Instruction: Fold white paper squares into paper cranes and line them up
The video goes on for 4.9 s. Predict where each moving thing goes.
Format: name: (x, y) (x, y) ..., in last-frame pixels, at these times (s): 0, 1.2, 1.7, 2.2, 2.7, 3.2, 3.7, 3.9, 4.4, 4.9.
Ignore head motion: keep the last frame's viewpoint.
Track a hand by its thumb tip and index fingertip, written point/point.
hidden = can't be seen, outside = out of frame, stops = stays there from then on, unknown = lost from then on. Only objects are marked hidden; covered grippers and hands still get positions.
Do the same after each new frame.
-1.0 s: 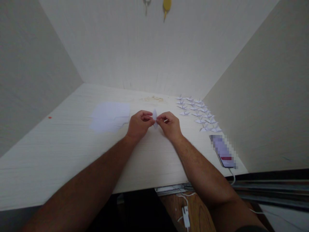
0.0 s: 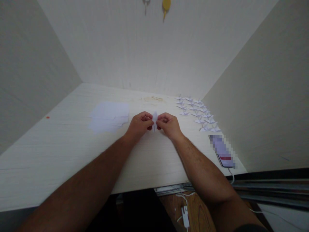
white folded paper crane: (155, 121) (155, 126) (154, 127) (155, 126) (155, 123) (154, 120) (154, 120) (154, 121) (156, 127) (153, 120)

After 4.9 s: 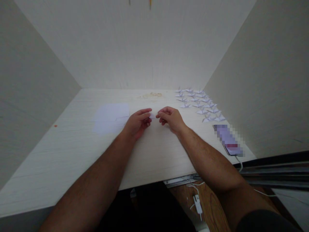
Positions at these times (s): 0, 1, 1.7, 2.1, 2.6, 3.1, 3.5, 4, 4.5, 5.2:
left hand: (152, 115)/(151, 111) (152, 114)/(148, 115) (154, 116)/(150, 116) (155, 116)/(151, 113) stops
right hand: (157, 114)/(159, 114) (156, 117)/(158, 116) (156, 121)/(154, 121) (156, 116)/(161, 111) (155, 115)/(159, 116) (158, 112)/(162, 112) (156, 113)/(161, 111) (158, 112)/(162, 110) (155, 115)/(158, 115) (158, 113)/(160, 113)

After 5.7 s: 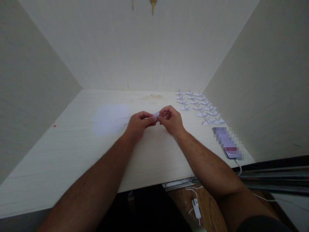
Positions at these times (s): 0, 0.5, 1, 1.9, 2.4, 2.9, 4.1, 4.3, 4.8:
right hand: (157, 117)/(161, 113) (157, 118)/(159, 119) (158, 119)/(158, 121) stops

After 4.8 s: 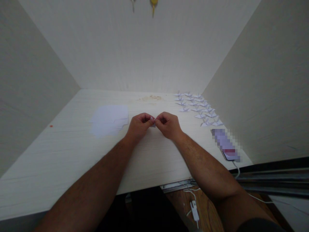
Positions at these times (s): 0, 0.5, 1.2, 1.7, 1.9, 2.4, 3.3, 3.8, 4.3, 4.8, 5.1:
left hand: (156, 121)/(153, 121) (155, 121)/(153, 121) (154, 118)/(151, 119) (150, 114)/(152, 116) (152, 116)/(150, 116) (155, 118)/(153, 119) (152, 119)/(151, 121) (152, 118)/(151, 120) (153, 119)/(152, 122) (155, 117)/(152, 116) (157, 119)/(153, 117)
right hand: (155, 121)/(157, 123) (155, 121)/(157, 123) (153, 123)/(155, 126) (154, 122)/(156, 124) (155, 121)/(157, 123) (155, 121)/(157, 120) (155, 119)/(156, 122) (158, 116)/(159, 118) (161, 112)/(163, 113) (158, 115)/(161, 116) (158, 116)/(160, 113)

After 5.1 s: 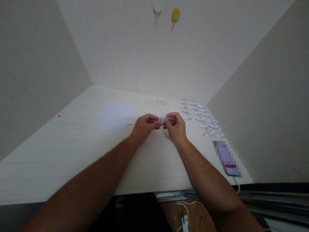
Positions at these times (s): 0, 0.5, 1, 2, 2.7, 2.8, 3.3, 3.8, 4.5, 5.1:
left hand: (163, 123)/(159, 120) (162, 122)/(159, 121) (161, 121)/(159, 121) (158, 120)/(157, 118) (158, 119)/(153, 117) (158, 120)/(154, 118) stops
right hand: (164, 120)/(166, 117) (162, 121)/(162, 122) (162, 121)/(162, 122) (167, 121)/(165, 117) (161, 122)/(165, 120) (160, 123)/(164, 119) (164, 122)/(162, 120) stops

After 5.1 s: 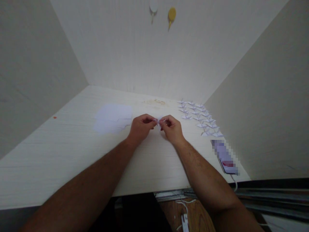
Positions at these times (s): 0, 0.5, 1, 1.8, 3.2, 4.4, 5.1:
left hand: (158, 122)/(157, 122) (157, 121)/(156, 120) (159, 123)/(155, 121) (153, 120)/(152, 120) (159, 119)/(155, 121) (158, 120)/(153, 121) (155, 117)/(150, 120)

